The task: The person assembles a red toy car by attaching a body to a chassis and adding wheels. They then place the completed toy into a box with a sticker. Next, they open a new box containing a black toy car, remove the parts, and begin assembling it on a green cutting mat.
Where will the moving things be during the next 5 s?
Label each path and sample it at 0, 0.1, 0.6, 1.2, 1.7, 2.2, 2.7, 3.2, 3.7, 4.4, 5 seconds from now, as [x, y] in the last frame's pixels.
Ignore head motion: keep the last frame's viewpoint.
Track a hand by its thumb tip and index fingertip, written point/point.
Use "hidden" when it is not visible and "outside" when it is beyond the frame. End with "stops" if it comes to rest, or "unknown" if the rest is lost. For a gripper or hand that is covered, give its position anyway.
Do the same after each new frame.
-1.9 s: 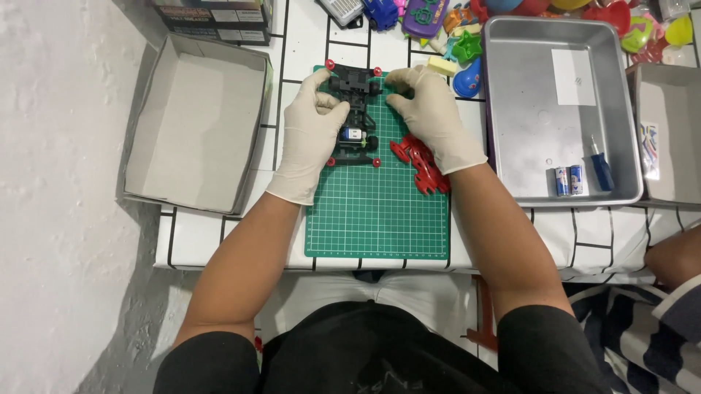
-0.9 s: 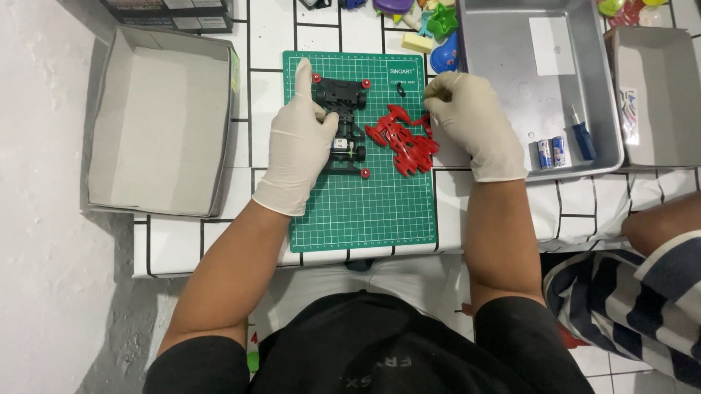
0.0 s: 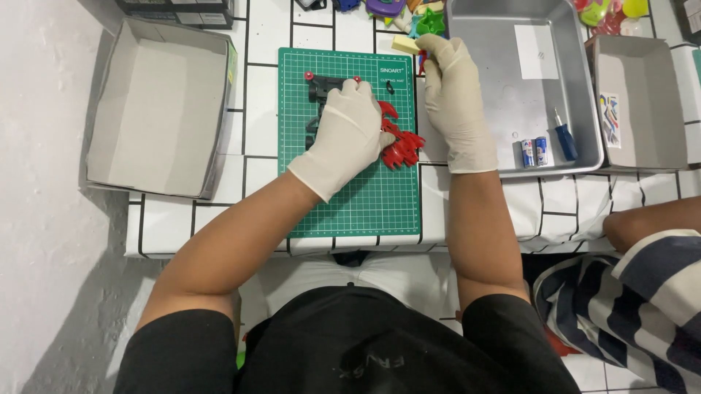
red toy car body: [399, 139] [399, 138] [409, 134] [349, 60] [333, 39] [314, 36] [320, 39] [329, 44] [343, 50] stops
small red spoiler: [423, 59] [428, 53] [440, 43] [406, 48] [376, 53] [364, 74] [357, 76] [358, 77] [363, 83] hidden hidden
left hand: [395, 136]/[363, 113] [397, 135]/[362, 118] [402, 139]/[385, 109] [342, 43]/[341, 21] [337, 58]/[339, 39] [319, 48]/[318, 30] [331, 57]/[324, 35] [343, 67]/[338, 43] [352, 73]/[355, 60] [345, 68]/[345, 37] [346, 68]/[352, 49]
right hand: [433, 63]/[418, 43] [439, 60]/[428, 40] [456, 57]/[445, 31] [362, 95]/[369, 54] [380, 66]/[382, 38] [364, 83]/[371, 69] [361, 78]/[362, 76] [360, 78]/[361, 78] [362, 84]/[365, 86] [351, 92]/[350, 69] [347, 99]/[365, 41]

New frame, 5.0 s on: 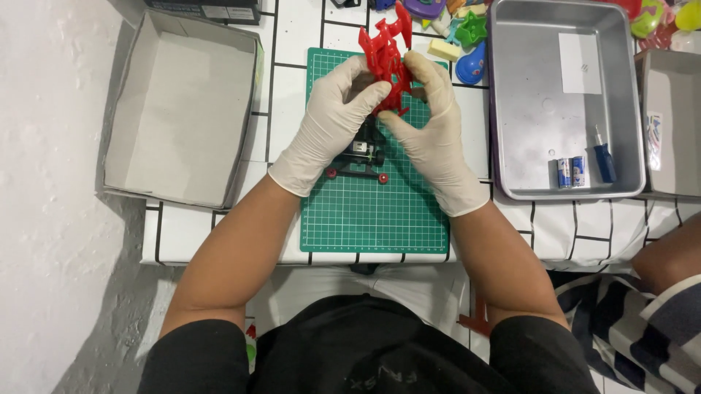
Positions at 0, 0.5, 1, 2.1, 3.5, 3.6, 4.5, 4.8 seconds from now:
red toy car body: [388, 60] [406, 89] [387, 122] [367, 138] [373, 144] [374, 143] [377, 128] [379, 127]
left hand: [388, 84]/[395, 63] [359, 114]/[356, 56] [359, 111]/[354, 39] [365, 158]/[348, 73] [337, 132]/[355, 63] [338, 130]/[346, 54] [365, 125]/[380, 90] [363, 127]/[383, 94]
right hand: [382, 114]/[409, 55] [413, 126]/[417, 87] [392, 157]/[399, 114] [369, 171]/[383, 128] [361, 182]/[387, 141] [360, 182]/[386, 142] [366, 171]/[394, 122] [370, 171]/[398, 120]

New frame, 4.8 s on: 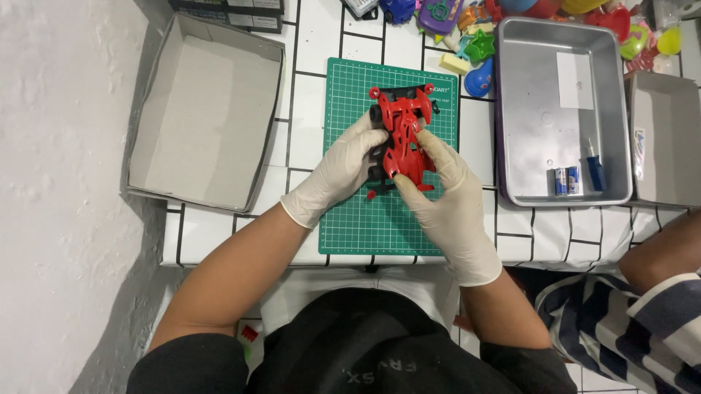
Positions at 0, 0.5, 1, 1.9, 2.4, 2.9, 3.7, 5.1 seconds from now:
black toy car chassis: [395, 140] [394, 138] [381, 93] [378, 97] [374, 93] [350, 72] [362, 99] [363, 102]
red toy car body: [404, 138] [398, 134] [386, 81] [380, 87] [373, 84] [350, 63] [363, 83] [364, 85]
small red spoiler: [423, 187] [412, 181] [398, 117] [387, 121] [383, 115] [366, 87] [382, 103] [384, 102]
small black body clip: [435, 107] [435, 107] hidden hidden [434, 103] [373, 129] [373, 115] [371, 116]
left hand: [386, 137]/[405, 106] [388, 136]/[401, 94] [377, 75]/[385, 76] [383, 84]/[390, 76] [376, 83]/[385, 73] [347, 58]/[366, 51] [362, 76]/[381, 76] [363, 78]/[377, 77]
right hand: [394, 179]/[423, 131] [385, 169]/[416, 124] [406, 124]/[405, 75] [434, 105]/[423, 77] [440, 109]/[438, 107] [380, 126]/[383, 127] [379, 125]/[380, 132] [384, 109]/[377, 116]

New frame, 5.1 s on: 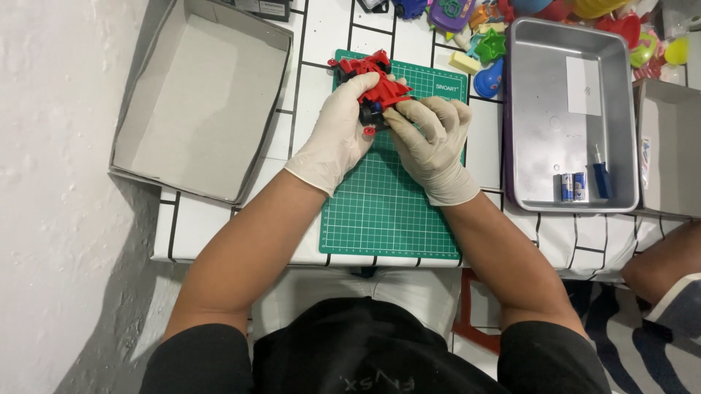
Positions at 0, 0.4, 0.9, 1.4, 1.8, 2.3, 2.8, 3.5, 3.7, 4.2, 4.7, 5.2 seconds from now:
black toy car chassis: [373, 98] [377, 98] [377, 93] [377, 93] [377, 93] [379, 94] [389, 95] [421, 139] [418, 151] [418, 163] stops
red toy car body: [376, 81] [379, 82] [377, 78] [377, 80] [378, 80] [380, 80] [390, 86] [425, 132] [420, 144] [419, 154] stops
small red spoiler: [395, 100] [399, 101] [393, 98] [393, 102] [395, 102] [397, 104] [396, 119] [416, 176] [415, 182] [416, 187] stops
gray cardboard box: [203, 103] [203, 103] [203, 103] [203, 103] [203, 103] [203, 103] [203, 103] [203, 103] [203, 103] [225, 108] [271, 135] [272, 137]
left hand: [375, 73]/[390, 73] [378, 75]/[396, 76] [373, 70]/[396, 70] [375, 72]/[396, 71] [385, 69]/[387, 66] [387, 71]/[390, 64] [395, 79]/[399, 69] [429, 136]/[422, 104] [403, 153]/[373, 126] [281, 170]/[281, 160] [332, 190]/[332, 176] [396, 226]/[415, 148]
right hand: [397, 106]/[390, 112] [397, 111]/[393, 112] [399, 118]/[416, 113] [403, 110]/[392, 113] [397, 113]/[390, 115] [401, 114]/[392, 111] [421, 140]/[452, 108] [395, 197]/[435, 141] [398, 205]/[435, 150] [405, 208]/[434, 160] [405, 208]/[435, 159] [410, 222]/[441, 163]

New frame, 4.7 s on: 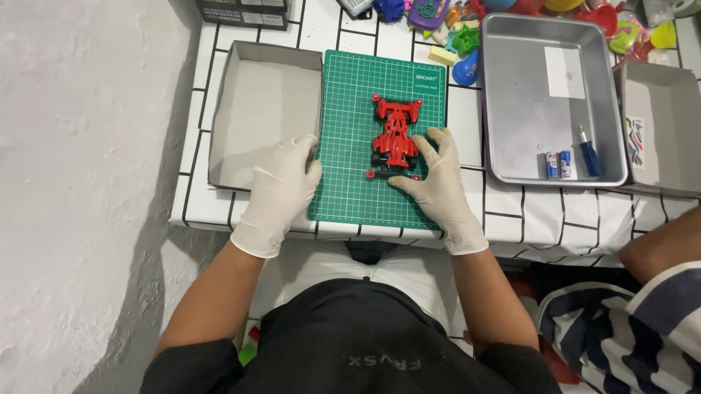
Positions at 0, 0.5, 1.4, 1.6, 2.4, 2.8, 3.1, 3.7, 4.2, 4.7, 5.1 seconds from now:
black toy car chassis: [395, 139] [396, 140] [395, 137] [386, 125] [268, 115] [267, 111] [271, 104] [382, 109] [386, 115] stops
red toy car body: [395, 131] [398, 132] [396, 130] [387, 118] [267, 108] [266, 105] [269, 98] [383, 101] [399, 102] stops
small red spoiler: [395, 163] [397, 165] [396, 163] [386, 156] [269, 141] [268, 137] [271, 131] [382, 132] [392, 134] hidden hidden
gray cardboard box: [266, 117] [267, 119] [267, 119] [267, 119] [267, 119] [269, 121] [273, 118] [386, 124] [393, 124] stops
left hand: [316, 162]/[317, 150] [375, 195]/[386, 122] [375, 179]/[371, 137] [365, 172]/[361, 125] [254, 156]/[247, 111] [254, 156]/[243, 112] [256, 152]/[235, 106] [361, 152]/[346, 107] [386, 142]/[368, 86] [477, 155]/[480, 107] [466, 160]/[473, 115]
right hand: [386, 182]/[413, 138] [390, 195]/[420, 142] [389, 186]/[412, 141] [379, 179]/[405, 131] [271, 162]/[292, 122] [277, 160]/[305, 111] [294, 150]/[319, 112] [402, 146]/[428, 121] [433, 146]/[449, 110] [548, 100]/[566, 62] [543, 103]/[544, 86]

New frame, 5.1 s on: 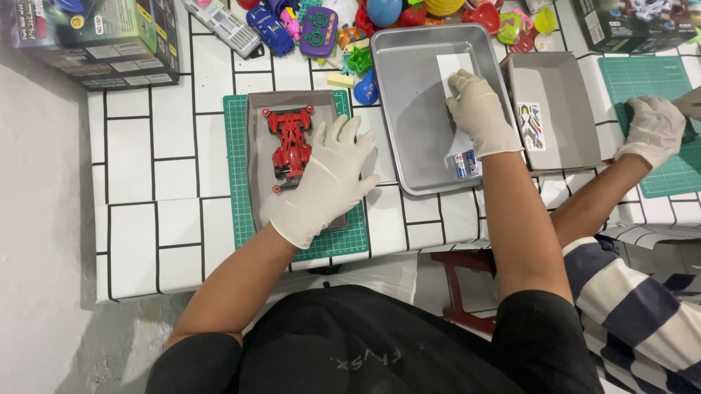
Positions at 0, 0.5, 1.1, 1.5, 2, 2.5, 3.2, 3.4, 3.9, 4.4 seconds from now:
black toy car chassis: [291, 149] [291, 149] [291, 149] [291, 149] [292, 143] [326, 100] [536, 47] [684, 127] outside outside
red toy car body: [291, 142] [291, 142] [291, 142] [291, 142] [291, 123] [331, 60] outside outside outside hidden
small red spoiler: hidden hidden hidden hidden hidden hidden [512, 106] [641, 193] outside outside
gray cardboard box: [296, 161] [296, 161] [296, 161] [296, 161] [298, 155] [334, 115] [540, 74] [696, 163] outside outside
sticker sheet: [455, 74] [457, 87] [312, 145] [316, 151] [320, 145] [376, 102] [625, 58] outside outside hidden
left hand: [374, 179]/[371, 136] [368, 168]/[359, 123] [299, 131]/[296, 106] [263, 153]/[228, 116] [258, 169]/[248, 154] [277, 134]/[258, 103] [489, 20]/outside [692, 97]/[645, 25] outside outside
right hand: [450, 99]/[449, 82] [461, 83]/[458, 76] [350, 166]/[350, 169] [338, 178]/[351, 157] [344, 174]/[345, 152] [398, 143]/[401, 105] [577, 154]/[607, 124] outside outside outside

